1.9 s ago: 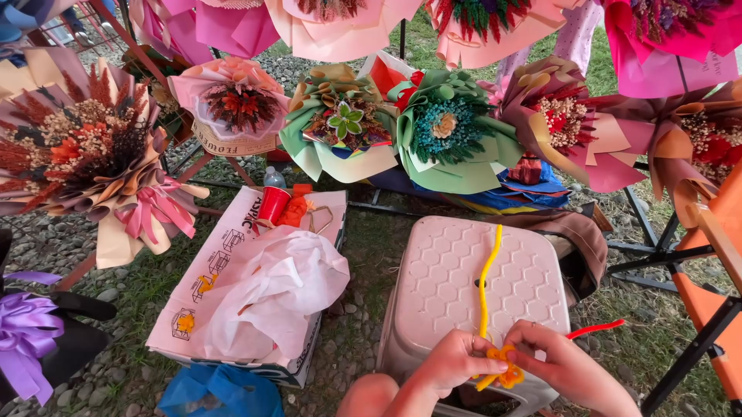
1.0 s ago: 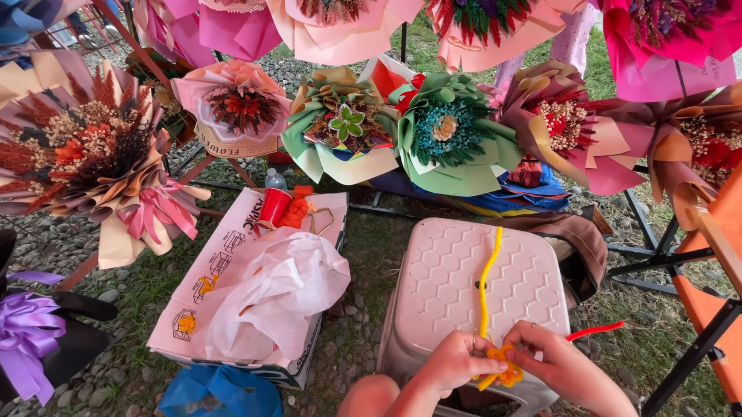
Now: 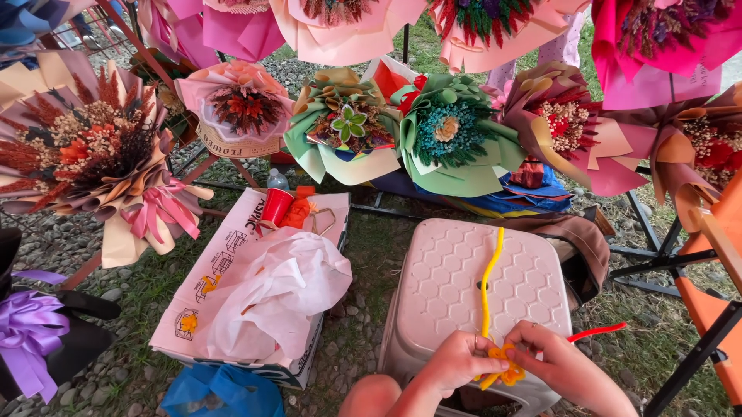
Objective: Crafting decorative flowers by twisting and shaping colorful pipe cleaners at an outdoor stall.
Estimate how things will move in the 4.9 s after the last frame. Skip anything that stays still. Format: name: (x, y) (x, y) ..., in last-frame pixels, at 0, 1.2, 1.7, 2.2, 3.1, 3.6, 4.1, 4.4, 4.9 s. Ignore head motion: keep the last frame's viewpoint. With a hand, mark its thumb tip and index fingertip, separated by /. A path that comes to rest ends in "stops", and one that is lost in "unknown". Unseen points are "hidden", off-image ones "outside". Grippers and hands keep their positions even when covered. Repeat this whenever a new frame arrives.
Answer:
small yellow pipe cleaner flower: (503, 365) (504, 363) (499, 368) (491, 339) (487, 332) (483, 323) (487, 325) (488, 327) (490, 334)
left hand: (508, 364)/(507, 360) (509, 362)/(507, 358) (502, 368)/(510, 369) (492, 338)/(492, 335) (490, 333)/(488, 336) (483, 323)/(480, 328) (493, 328)/(485, 321) (492, 327)/(487, 327) (497, 338)/(490, 329)
right hand: (507, 351)/(507, 358) (507, 351)/(508, 357) (507, 356)/(503, 357) (500, 336)/(507, 341) (503, 328)/(497, 327) (496, 332)/(493, 325) (494, 340)/(494, 338) (495, 345)/(488, 339) (501, 345)/(500, 349)

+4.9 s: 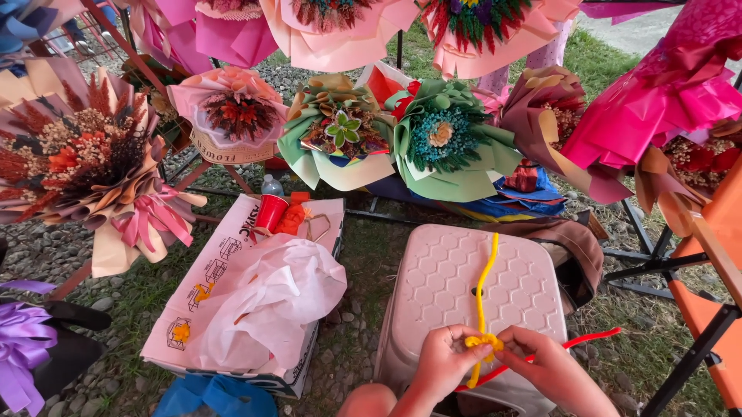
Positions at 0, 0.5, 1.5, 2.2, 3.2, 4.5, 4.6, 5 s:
small yellow pipe cleaner flower: (485, 343) (486, 340) (482, 335) (487, 335) (489, 343) (475, 361) (477, 367) (488, 375)
left hand: (492, 347)/(485, 338) (487, 341)/(481, 337) (485, 334)/(476, 334) (489, 335)/(480, 334) (492, 348)/(495, 336) (475, 357)/(483, 361) (483, 362)/(483, 363) (489, 381)/(492, 370)
right hand: (496, 355)/(495, 358) (559, 332)/(538, 302) (674, 301)/(664, 286) (538, 337)/(521, 323) (505, 349)/(500, 350) (496, 375)/(493, 354) (492, 375)/(492, 365) (500, 367)/(501, 374)

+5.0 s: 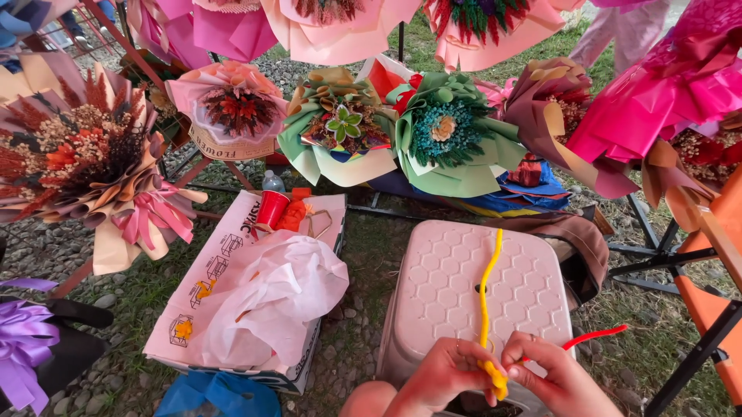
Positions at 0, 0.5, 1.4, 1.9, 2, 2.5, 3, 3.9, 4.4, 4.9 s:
small yellow pipe cleaner flower: (495, 376) (486, 358) (478, 342) (479, 345) (482, 342) (498, 333) (485, 341) (353, 352) (447, 384) (446, 373)
left hand: (496, 382)/(499, 370) (488, 359)/(493, 358) (481, 352)/(485, 342) (486, 349)/(488, 340) (488, 346)/(491, 336) (468, 328)/(486, 323) (480, 341)/(485, 332) (355, 343)/(357, 337) (443, 380)/(443, 373) (451, 366)/(450, 360)
right hand: (507, 369)/(508, 375) (515, 365)/(508, 351) (507, 352)/(498, 339) (495, 349)/(489, 352) (495, 350)/(492, 344) (505, 342)/(495, 325) (498, 340)/(489, 338) (541, 318)/(528, 321) (460, 372)/(461, 372) (461, 369)/(460, 368)

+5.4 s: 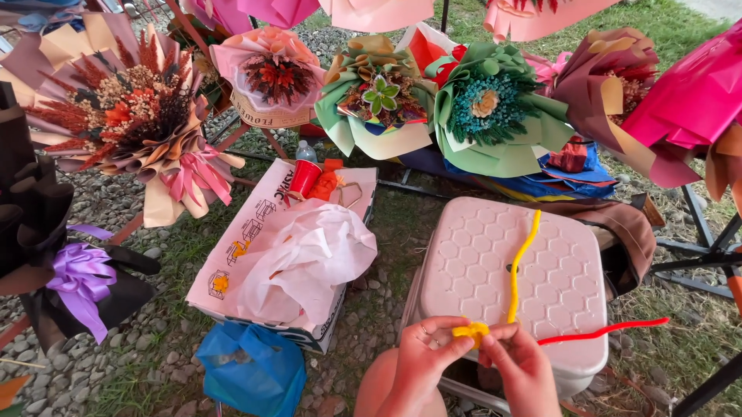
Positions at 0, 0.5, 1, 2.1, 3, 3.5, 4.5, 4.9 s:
small yellow pipe cleaner flower: (473, 334) (479, 343) (478, 335) (231, 242) (229, 268) stops
long yellow pipe cleaner: (514, 280) (514, 280) (514, 280) (514, 280) (513, 288) (531, 263) (502, 288) (511, 311)
left hand: (473, 341)/(467, 324) (475, 342)/(470, 337) (464, 330)/(467, 324) (230, 239)/(225, 242) (514, 279)/(510, 271) (536, 266)/(525, 263) (544, 295)/(557, 293) (562, 317)/(572, 303)
right hand: (487, 341)/(483, 343) (493, 344)/(491, 343) (493, 337)/(491, 337) (507, 343)/(500, 337) (566, 307)/(562, 298) (634, 289)/(674, 258) (560, 318)/(555, 322) (583, 318)/(578, 309)

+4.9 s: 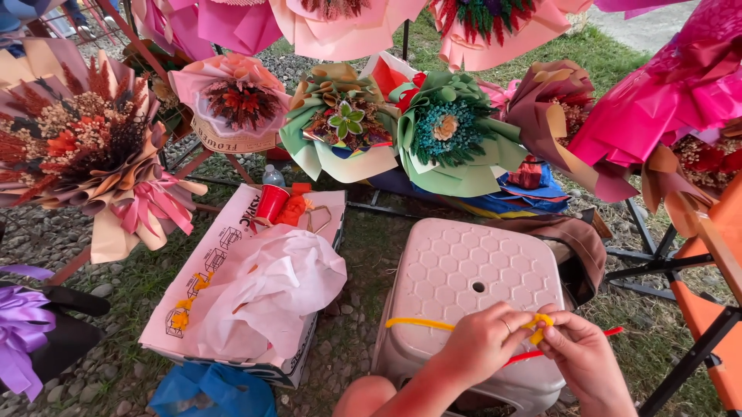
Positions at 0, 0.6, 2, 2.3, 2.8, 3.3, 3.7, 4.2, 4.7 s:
long yellow pipe cleaner: (478, 329) (467, 323) (519, 338) (523, 333) (539, 388) (534, 370) (548, 351) (560, 338) (570, 346)
left hand: (524, 332)/(533, 317) (523, 328)/(524, 318) (519, 345)/(514, 355) (516, 345)/(520, 345) (537, 369)/(540, 371) (523, 335)/(519, 334) (526, 338)/(527, 331) (524, 344)/(537, 331) (520, 331)/(530, 312)
right hand: (545, 331)/(540, 322) (533, 337)/(532, 326) (529, 339)/(533, 347) (531, 338)/(531, 345) (541, 356)/(539, 363) (529, 353)/(513, 344) (534, 348)/(521, 345) (549, 345)/(551, 335) (562, 326)/(547, 328)

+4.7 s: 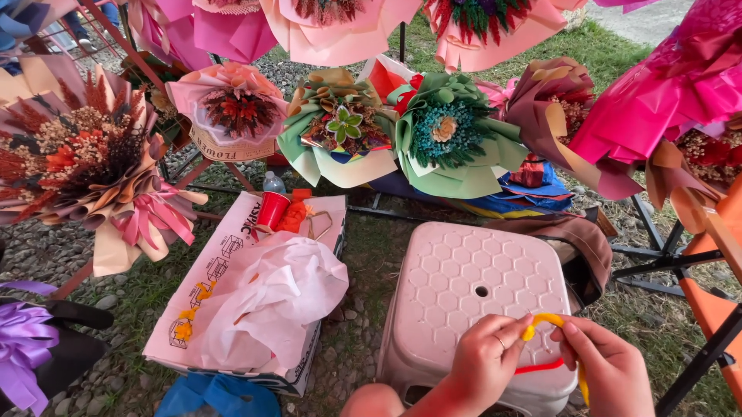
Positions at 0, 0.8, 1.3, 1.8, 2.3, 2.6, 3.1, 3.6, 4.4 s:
long yellow pipe cleaner: (574, 347) (527, 322) (515, 313) (513, 378) (496, 386) (497, 386) (467, 398) (487, 395) (522, 326)
left hand: (523, 333)/(532, 314) (519, 328)/(524, 326) (516, 324)/(522, 323) (530, 345)/(532, 349) (521, 361)/(526, 370) (526, 353)/(520, 358) (524, 358)/(526, 362) (533, 362)/(534, 362) (518, 327)/(517, 322)
right hand: (566, 327)/(551, 329) (532, 336)/(531, 317) (521, 340)/(523, 315) (543, 341)/(540, 346) (539, 369)/(531, 360) (541, 359)/(538, 348) (541, 365)/(533, 354) (542, 361)/(540, 356) (535, 349)/(531, 342)

